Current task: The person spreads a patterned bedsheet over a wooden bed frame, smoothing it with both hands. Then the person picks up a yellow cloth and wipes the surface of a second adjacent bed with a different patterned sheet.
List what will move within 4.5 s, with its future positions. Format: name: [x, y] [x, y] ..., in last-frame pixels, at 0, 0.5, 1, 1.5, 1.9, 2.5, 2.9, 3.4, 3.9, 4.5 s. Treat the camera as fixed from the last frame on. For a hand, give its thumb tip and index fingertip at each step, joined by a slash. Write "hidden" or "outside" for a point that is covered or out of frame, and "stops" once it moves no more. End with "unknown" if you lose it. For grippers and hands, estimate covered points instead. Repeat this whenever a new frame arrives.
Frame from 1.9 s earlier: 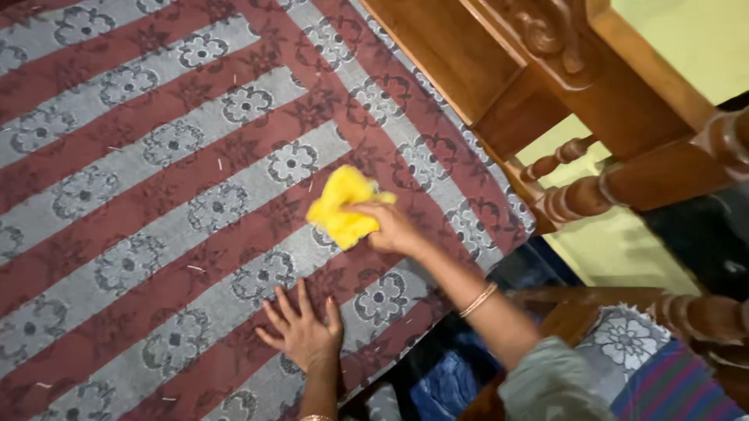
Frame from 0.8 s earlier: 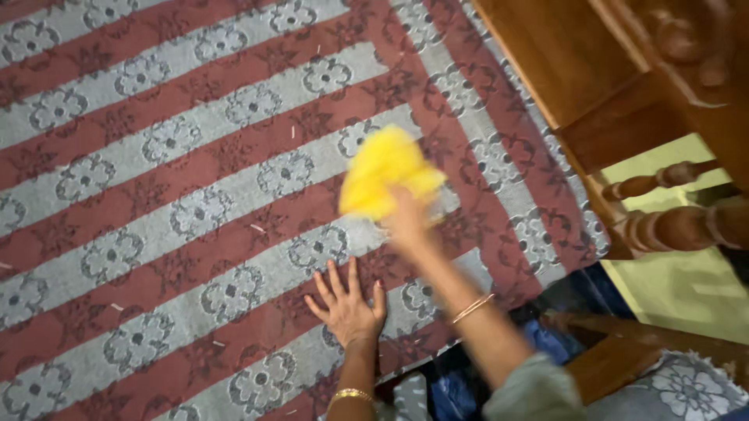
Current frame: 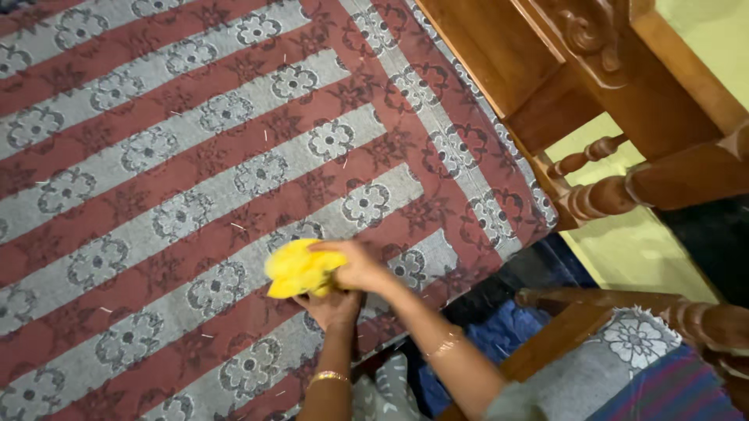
yellow cloth: [302, 268] [466, 201] [402, 230] [524, 169] [483, 227] [447, 247] [374, 270] [317, 312] [296, 161] [310, 199]
left hand: [353, 277]/[328, 256] [369, 265]/[346, 246] [405, 275]/[399, 238] [512, 205]/[516, 168] [466, 252]/[469, 224] [419, 269]/[425, 252] [342, 293]/[354, 258] [300, 350]/[300, 331] [292, 204]/[282, 168] [299, 226]/[290, 207]
right hand: [339, 264]/[322, 241] [453, 237]/[455, 207] [415, 270]/[409, 225] [529, 199]/[537, 170] [480, 259]/[485, 241] [446, 280]/[451, 259] [395, 294]/[390, 269] [337, 320]/[323, 307] [319, 182]/[303, 158] [330, 208]/[323, 198]

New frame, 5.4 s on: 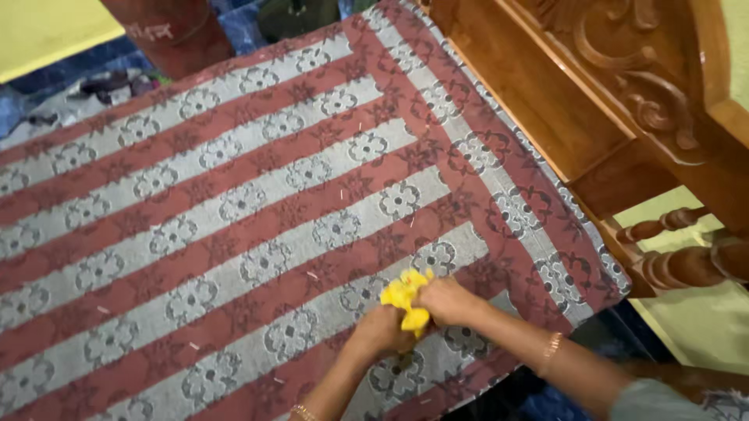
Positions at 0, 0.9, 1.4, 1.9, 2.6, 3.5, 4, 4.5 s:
yellow cloth: [407, 298] [443, 230] [449, 122] [515, 147] [567, 332] [549, 290] [517, 161] [579, 241]
left hand: [410, 331]/[400, 323] [427, 212]/[422, 203] [443, 150]/[440, 144] [499, 183]/[501, 171] [556, 367]/[554, 356] [527, 328]/[530, 303] [509, 192]/[507, 168] [564, 277]/[566, 263]
right hand: [432, 316]/[422, 308] [457, 221]/[452, 221] [463, 136]/[452, 131] [531, 154]/[533, 157] [608, 337]/[581, 320] [569, 319]/[556, 302] [534, 168]/[518, 155] [605, 262]/[592, 239]

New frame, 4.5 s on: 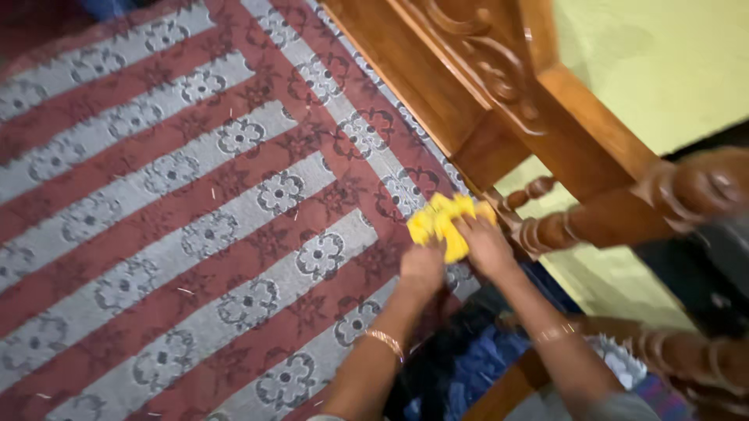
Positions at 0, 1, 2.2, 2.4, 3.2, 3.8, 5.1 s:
yellow cloth: [447, 223] [418, 178] [399, 195] [366, 113] [446, 196] [498, 268] [486, 372]
left hand: [436, 262]/[440, 246] [407, 217]/[412, 192] [376, 197]/[374, 188] [352, 144]/[350, 115] [431, 227]/[439, 207] [456, 284]/[473, 269] [418, 342]/[416, 283]
right hand: [470, 242]/[457, 220] [441, 191]/[423, 175] [407, 163]/[401, 162] [401, 119]/[385, 111] [478, 208]/[464, 194] [494, 298]/[488, 259] [479, 361]/[488, 331]

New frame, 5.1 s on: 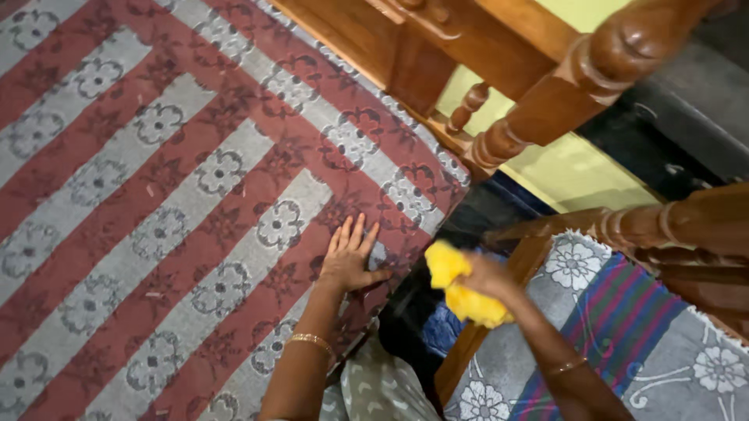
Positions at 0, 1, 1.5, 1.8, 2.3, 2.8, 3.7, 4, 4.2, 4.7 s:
yellow cloth: [463, 288] [263, 94] [254, 96] [176, 188] [199, 103] [233, 162] [111, 239] [140, 158] [79, 254] [194, 198]
left hand: [389, 277]/[375, 223] [259, 232]/[234, 212] [257, 234]/[231, 212] [257, 235]/[232, 216] [247, 236]/[222, 216] [205, 263]/[174, 241] [200, 270]/[174, 254] [195, 267]/[160, 250] [200, 273]/[174, 251] [133, 332]/[94, 317]
right hand: [455, 279]/[459, 250] [283, 118]/[274, 93] [278, 134]/[280, 117] [214, 191]/[207, 176] [190, 130]/[190, 115] [250, 187]/[233, 154] [151, 244]/[131, 224] [156, 181]/[135, 157] [114, 259]/[90, 246] [207, 222]/[212, 188]

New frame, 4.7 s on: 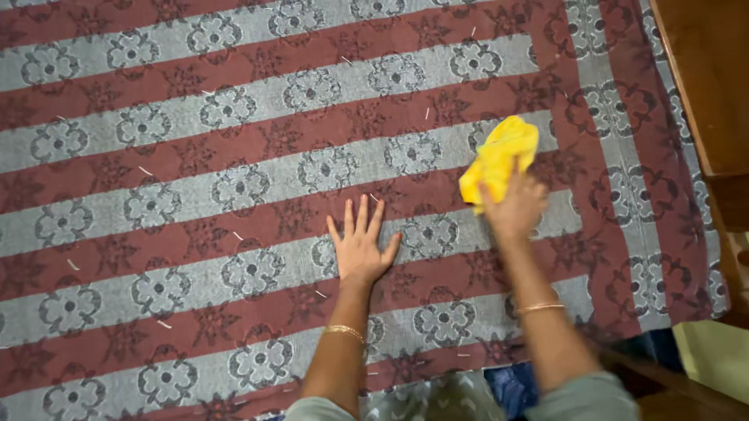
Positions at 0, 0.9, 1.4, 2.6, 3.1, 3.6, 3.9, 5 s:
yellow cloth: [501, 158] [444, 180] [373, 159] [573, 80] [454, 145] [479, 163] [322, 195] [366, 190]
right hand: [492, 185]/[527, 162] [418, 198]/[450, 161] [381, 174]/[380, 146] [542, 104]/[551, 81] [480, 172]/[475, 145] [458, 192]/[477, 169] [345, 204]/[346, 183] [354, 222]/[365, 203]

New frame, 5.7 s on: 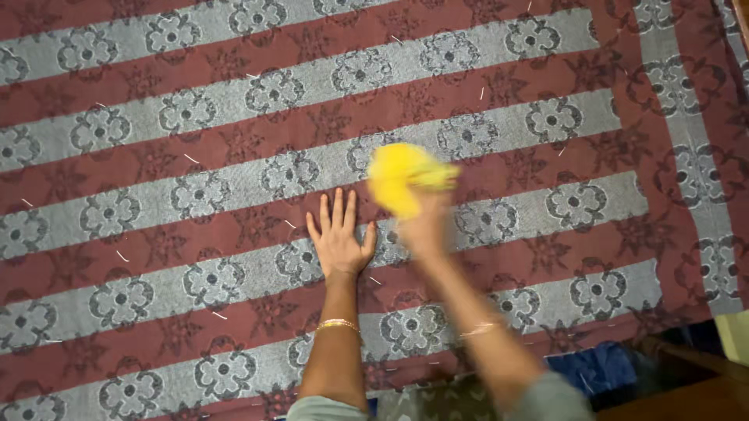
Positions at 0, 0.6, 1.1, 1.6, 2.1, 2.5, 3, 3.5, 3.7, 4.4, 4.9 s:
yellow cloth: [406, 178] [550, 223] [551, 250] [436, 265] [410, 302] [594, 278] [671, 298] [730, 315] [716, 318] [401, 253] [279, 370]
left hand: [370, 225]/[350, 193] [376, 237]/[357, 204] [327, 285]/[298, 259] [319, 283]/[292, 257] [337, 293]/[304, 259] [438, 301]/[416, 270] [438, 315]/[408, 282] [437, 316]/[406, 282] [433, 326]/[399, 286] [269, 351]/[245, 316] [265, 414]/[228, 359]
right hand: [406, 213]/[417, 187] [521, 249]/[537, 230] [526, 274]/[537, 256] [460, 291]/[467, 266] [453, 312]/[455, 283] [569, 317]/[582, 289] [680, 349]/[684, 322] [699, 324]/outside [668, 317]/[716, 296] [406, 288]/[416, 248] [304, 379]/[308, 352]

